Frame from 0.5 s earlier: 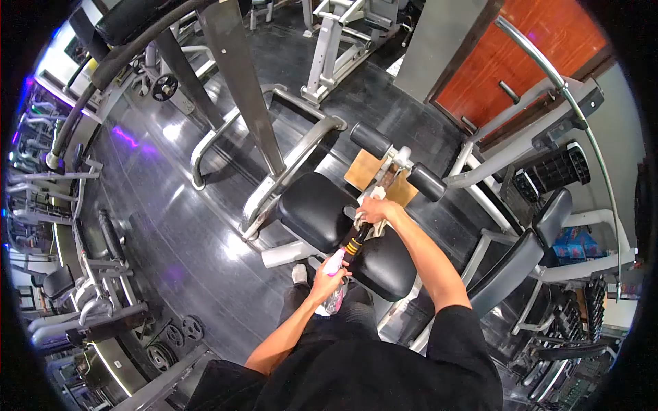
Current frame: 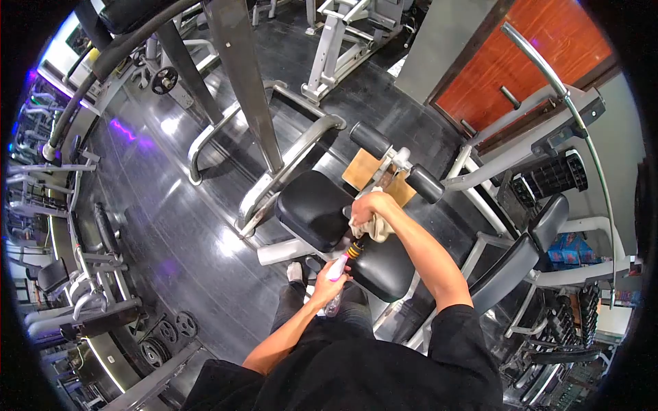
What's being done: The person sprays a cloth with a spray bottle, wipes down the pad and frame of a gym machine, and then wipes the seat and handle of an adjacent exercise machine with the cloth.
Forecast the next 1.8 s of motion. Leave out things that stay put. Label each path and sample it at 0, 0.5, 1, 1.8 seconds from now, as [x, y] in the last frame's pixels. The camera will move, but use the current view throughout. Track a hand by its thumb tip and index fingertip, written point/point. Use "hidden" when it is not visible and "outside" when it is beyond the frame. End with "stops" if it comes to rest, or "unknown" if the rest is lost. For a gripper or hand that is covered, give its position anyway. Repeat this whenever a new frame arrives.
beige cleaning cloth: [374, 226] [368, 226] [367, 227] [368, 244]
right hand: [359, 224]/[360, 222] [364, 217]/[361, 214] [360, 217]/[357, 215] [374, 246]/[371, 240]

